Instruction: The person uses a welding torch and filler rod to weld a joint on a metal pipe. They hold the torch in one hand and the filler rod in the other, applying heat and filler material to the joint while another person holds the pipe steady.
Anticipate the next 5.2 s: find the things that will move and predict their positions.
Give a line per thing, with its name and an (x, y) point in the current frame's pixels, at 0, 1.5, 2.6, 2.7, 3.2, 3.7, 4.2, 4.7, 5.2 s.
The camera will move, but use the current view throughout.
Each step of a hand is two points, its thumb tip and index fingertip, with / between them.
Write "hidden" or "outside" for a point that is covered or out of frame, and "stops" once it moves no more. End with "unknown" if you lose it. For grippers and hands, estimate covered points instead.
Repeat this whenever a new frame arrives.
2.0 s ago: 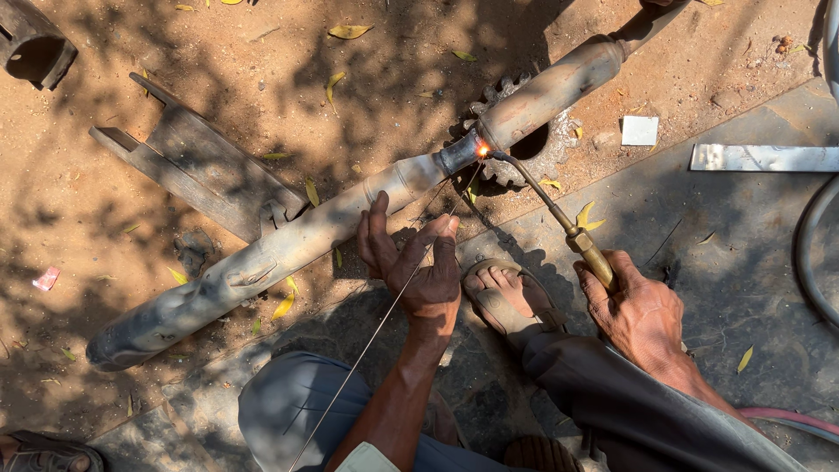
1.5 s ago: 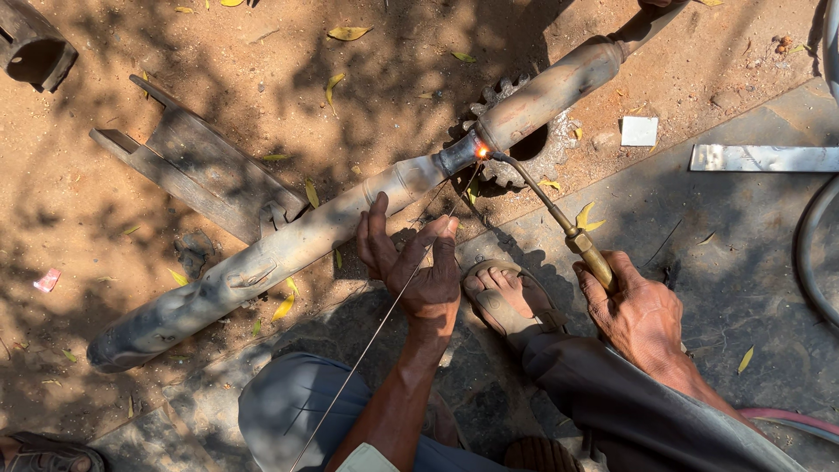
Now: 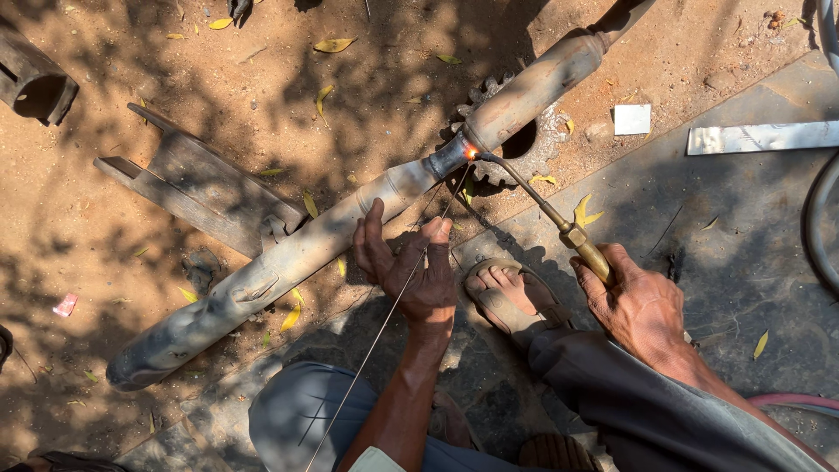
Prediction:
brass welding torch: (566, 229) (567, 227) (568, 225) (568, 226) (626, 220) (649, 207) (750, 216) (695, 231) (587, 218)
thin filler rod: (388, 316) (397, 313) (326, 279) (326, 258) (354, 228) (322, 213) (333, 219) (187, 318) outside
long metal exhaust pipe: (357, 216) (357, 216) (357, 216) (357, 216) (359, 214) (355, 210) (371, 212) (383, 210) (335, 243)
left hand: (449, 228)/(442, 226) (453, 233)/(446, 226) (355, 249)/(369, 228) (350, 234)/(356, 219) (361, 245)/(333, 207) (314, 246)/(316, 196) (348, 251)/(325, 231) (193, 321)/(185, 282) (131, 422)/(128, 385)
right hand: (579, 273)/(593, 255) (580, 270)/(590, 251) (581, 267)/(594, 246) (583, 269)/(594, 252) (624, 270)/(636, 245) (642, 259)/(651, 241) (715, 283)/(729, 268) (686, 304)/(714, 273) (619, 280)/(641, 259)

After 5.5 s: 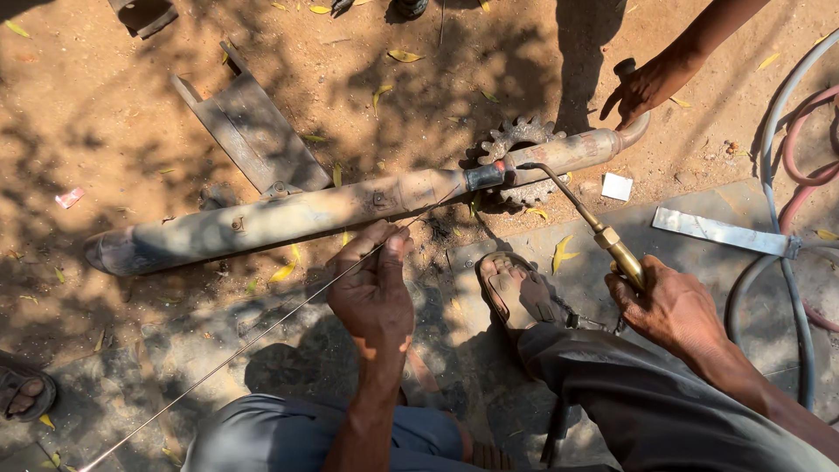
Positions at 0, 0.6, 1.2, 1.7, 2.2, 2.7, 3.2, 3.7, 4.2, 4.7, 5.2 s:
thin filler rod: (275, 325) (362, 295) (382, 301) (393, 297) (392, 297) (407, 298) (414, 298) (417, 299) stops
left hand: (395, 239)/(384, 225) (460, 221)/(449, 210) (464, 227)/(459, 215) (466, 229)/(461, 217) (471, 230)/(463, 221) (476, 234)/(468, 223) stops
right hand: (612, 283)/(641, 292) (617, 277)/(626, 268) (618, 277)/(635, 273) (622, 273)/(628, 261) (614, 270)/(624, 261) (617, 270)/(628, 262) (616, 273)/(626, 263) (616, 272)/(628, 265) (617, 271)/(627, 264) (615, 270)/(628, 268) (615, 273)/(630, 270)

